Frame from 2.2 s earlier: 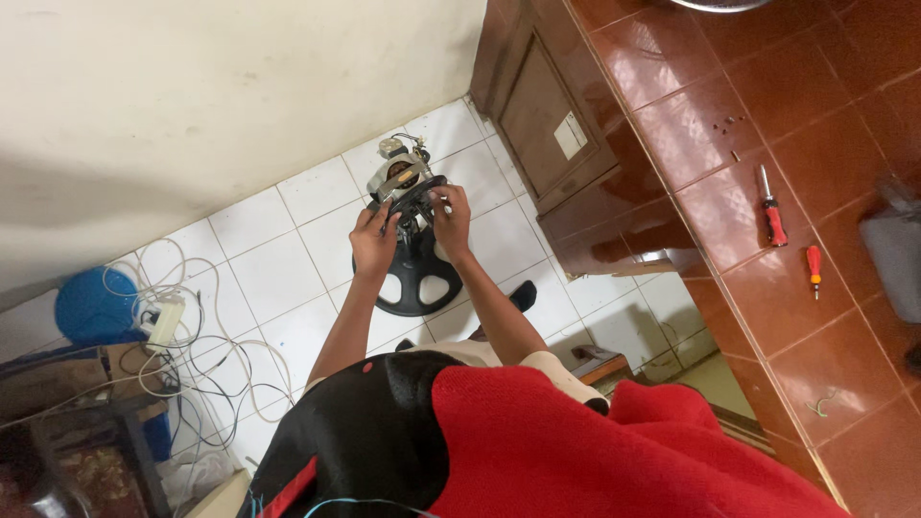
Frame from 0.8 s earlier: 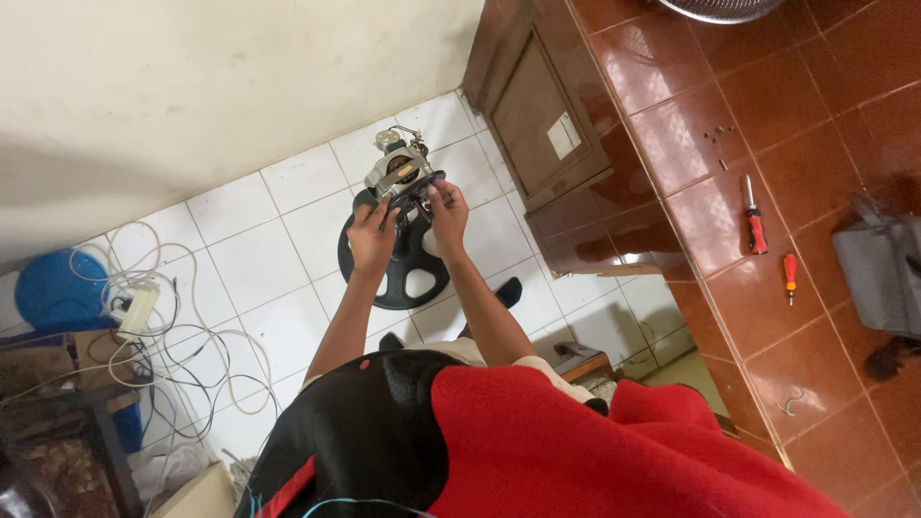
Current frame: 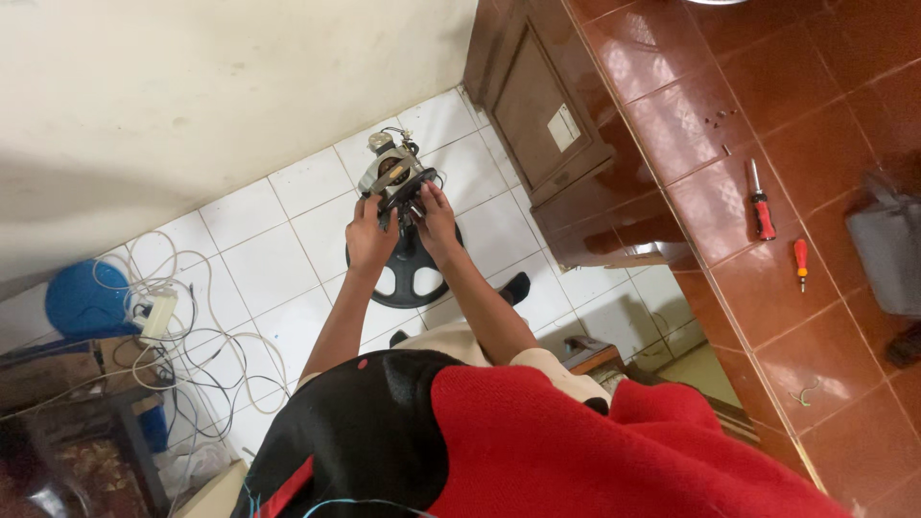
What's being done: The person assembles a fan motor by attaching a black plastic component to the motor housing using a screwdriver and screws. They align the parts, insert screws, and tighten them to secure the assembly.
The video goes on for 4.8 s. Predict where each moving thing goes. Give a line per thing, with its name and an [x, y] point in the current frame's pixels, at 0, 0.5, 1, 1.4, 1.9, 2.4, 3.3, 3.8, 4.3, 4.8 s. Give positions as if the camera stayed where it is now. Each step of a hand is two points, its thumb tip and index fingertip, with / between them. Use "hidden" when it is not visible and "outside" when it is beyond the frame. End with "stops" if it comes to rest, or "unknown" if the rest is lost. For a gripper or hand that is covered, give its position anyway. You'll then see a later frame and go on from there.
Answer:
round black plastic mounting plate: [407, 189] [407, 185] [410, 182] [411, 183] [409, 183] [409, 184] [413, 188] [428, 187] [436, 189] [427, 196]
left hand: [395, 211]/[378, 198] [409, 199]/[395, 178] [415, 190]/[409, 178] [415, 189]/[410, 180] [414, 190]/[409, 181] [414, 191]/[410, 182] [416, 193]/[413, 183] stops

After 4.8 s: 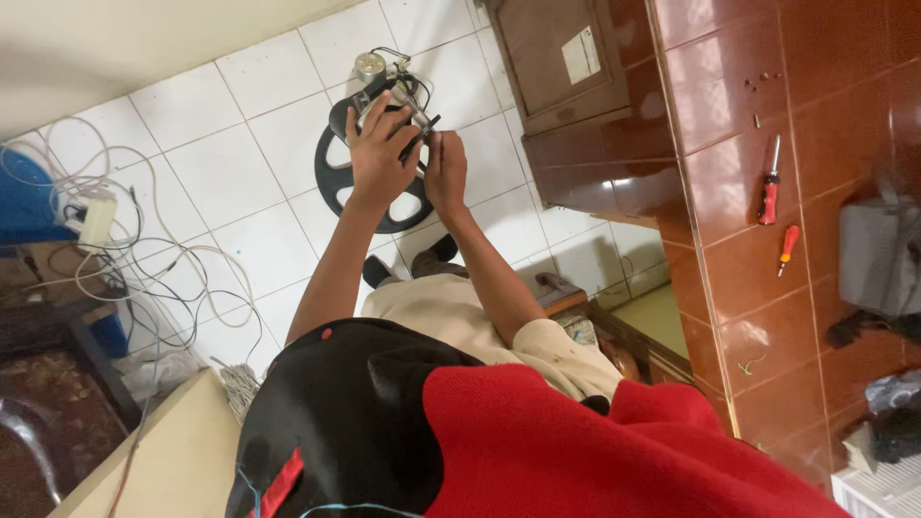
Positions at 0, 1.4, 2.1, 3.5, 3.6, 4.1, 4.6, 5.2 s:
large red and black screwdriver: [771, 183] [771, 183] [771, 183] [776, 176] [772, 176] [730, 171] [589, 194] [473, 196]
round black plastic mounting plate: [422, 135] [422, 143] [367, 143] [367, 143] [367, 143] [367, 143] [367, 143] [413, 134]
metal fan motor: [386, 105] [387, 111] [366, 115] [366, 115] [366, 115] [366, 115] [366, 115] [391, 109]
left hand: [417, 143]/[415, 139] [419, 144]/[414, 135] [607, 207]/[608, 195] [733, 160]/[729, 154] [729, 163]/[727, 155] [722, 168]/[718, 159] [615, 196]/[609, 183] [439, 156]/[439, 122]
right hand: [434, 133]/[430, 142] [438, 135]/[421, 146] [559, 190]/[555, 189] [770, 179]/[794, 180] [770, 179]/[791, 179] [729, 175]/[744, 168] [587, 206]/[592, 194] [475, 213]/[481, 199]

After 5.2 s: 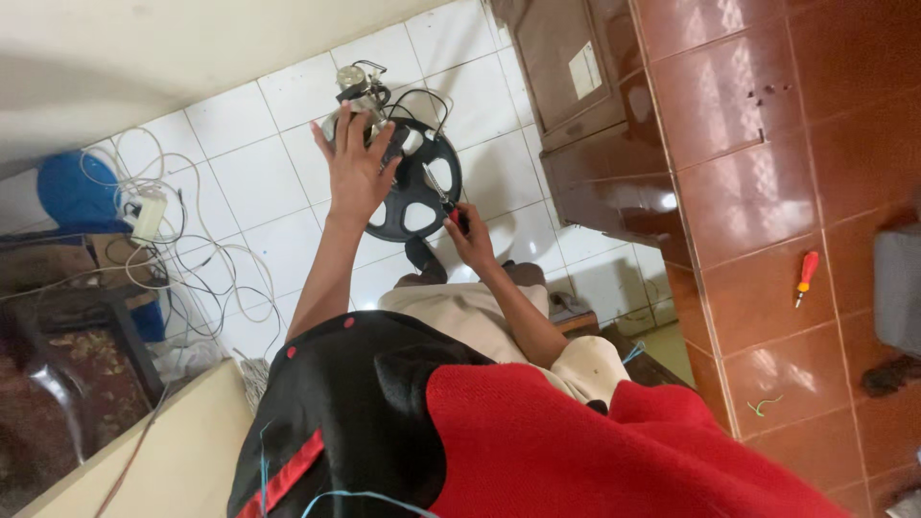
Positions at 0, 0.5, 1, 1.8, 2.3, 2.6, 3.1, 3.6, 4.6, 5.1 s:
large red and black screwdriver: [448, 206] [421, 190] [418, 194] [420, 193] [422, 196] [421, 194] [422, 194] [424, 189] stops
round black plastic mounting plate: [394, 145] [390, 150] [391, 151] [394, 148] [393, 146] [389, 147] [390, 147] [402, 134] stops
left hand: [395, 164]/[391, 131] [383, 151]/[388, 130] [381, 152]/[384, 134] [381, 154]/[384, 134] [382, 156]/[385, 136] [383, 156]/[386, 136] [381, 157]/[384, 139] stops
right hand: [447, 222]/[455, 209] [420, 208]/[428, 193] [417, 209]/[423, 196] [419, 210]/[429, 194] [419, 215]/[427, 200] [418, 213]/[427, 196] [423, 211]/[435, 197] [427, 201]/[440, 200] [429, 187]/[439, 190] [425, 182]/[431, 191]

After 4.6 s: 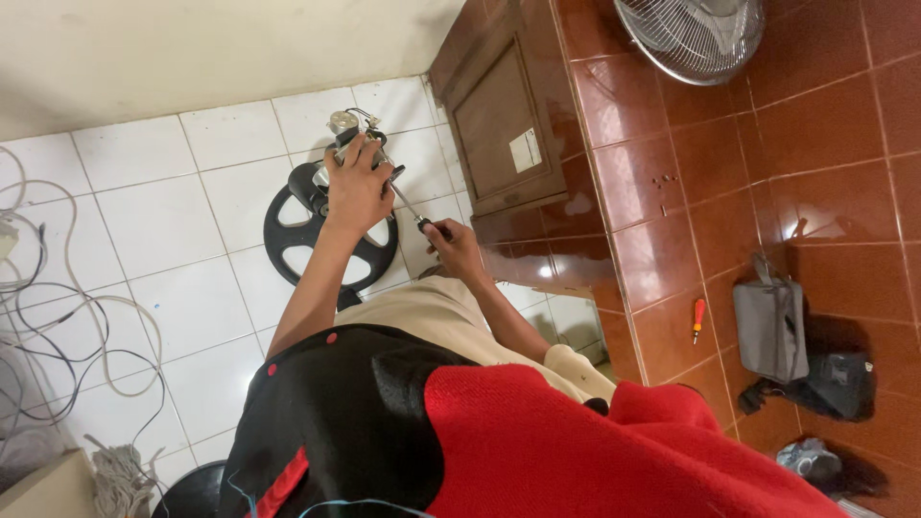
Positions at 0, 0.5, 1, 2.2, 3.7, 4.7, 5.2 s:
large red and black screwdriver: [422, 222] [417, 224] [415, 229] [415, 228] [409, 229] [403, 229] [402, 237]
round black plastic mounting plate: [393, 176] [387, 177] [388, 179] [385, 180] [382, 182] stops
left hand: [384, 188]/[387, 174] [381, 190]/[382, 175] [380, 190]/[382, 177] [376, 191]/[380, 180] [373, 191]/[379, 179] [376, 187]/[370, 181] [381, 192]/[382, 185]
right hand: [425, 228]/[428, 233] [421, 223]/[419, 233] [422, 220]/[417, 225] [407, 238]/[425, 227] [407, 236]/[408, 230] [404, 233]/[401, 230] [397, 248]/[406, 236]

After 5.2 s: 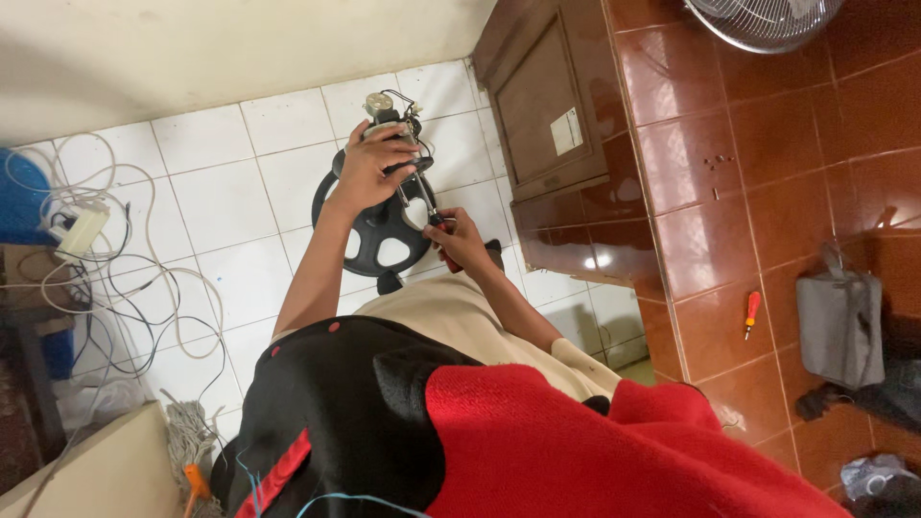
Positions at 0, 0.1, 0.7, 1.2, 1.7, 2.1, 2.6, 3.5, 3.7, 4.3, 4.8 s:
large red and black screwdriver: [433, 217] [435, 217] [453, 200] [455, 200] [445, 203] [452, 196] [446, 199] [453, 190] stops
round black plastic mounting plate: [409, 165] [409, 167] [417, 156] [418, 156] [417, 152] [417, 147] [413, 138] [413, 139] [412, 140] stops
metal fan motor: [389, 140] [389, 141] [389, 135] [388, 135] [387, 131] [388, 127] stops
left hand: [411, 171]/[413, 164] [412, 169]/[413, 162] [416, 168]/[418, 149] [413, 167]/[417, 153] [411, 163]/[416, 147] [410, 166]/[417, 147] [409, 157]/[414, 140] [406, 157]/[406, 142] [406, 157]/[406, 142] [404, 161]/[405, 145] [404, 165]/[407, 150]
right hand: [427, 228]/[437, 217] [430, 224]/[434, 216] [450, 213]/[460, 202] [455, 217]/[465, 204] [449, 217]/[450, 218] [454, 214]/[467, 193] [453, 221]/[466, 208] [489, 209]/[487, 214] [484, 206]/[496, 199] [495, 209]/[495, 205] [486, 206]/[489, 210]

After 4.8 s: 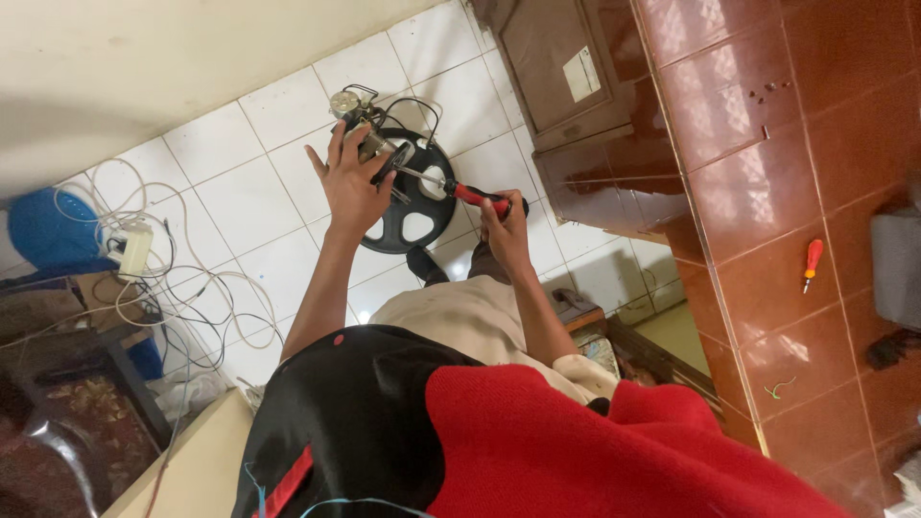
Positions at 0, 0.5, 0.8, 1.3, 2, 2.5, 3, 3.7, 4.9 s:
large red and black screwdriver: [450, 187] [443, 210] [443, 212] [448, 230] [473, 213] [448, 171] [441, 186] [469, 184] [452, 170]
round black plastic mounting plate: [394, 161] [399, 169] [401, 175] [405, 195] [411, 206] [409, 197] [407, 202] [412, 190] [403, 189]
metal fan motor: [361, 138] [366, 144] [367, 150] [377, 161] [383, 168] [384, 163] [391, 168] [389, 157] [383, 160]
left hand: [391, 176]/[392, 160] [393, 180]/[394, 165] [394, 183]/[391, 173] [404, 199]/[404, 191] [415, 203]/[409, 185] [386, 179]/[389, 163] [391, 178]/[393, 163] [392, 173]/[391, 162] [407, 204]/[397, 198]
right hand: [487, 202]/[493, 203] [473, 232]/[472, 230] [476, 226]/[472, 232] [467, 245]/[463, 241] [457, 234]/[466, 224] [429, 193]/[428, 175] [426, 197]/[432, 188] [445, 191]/[451, 199] [432, 183]/[433, 187]

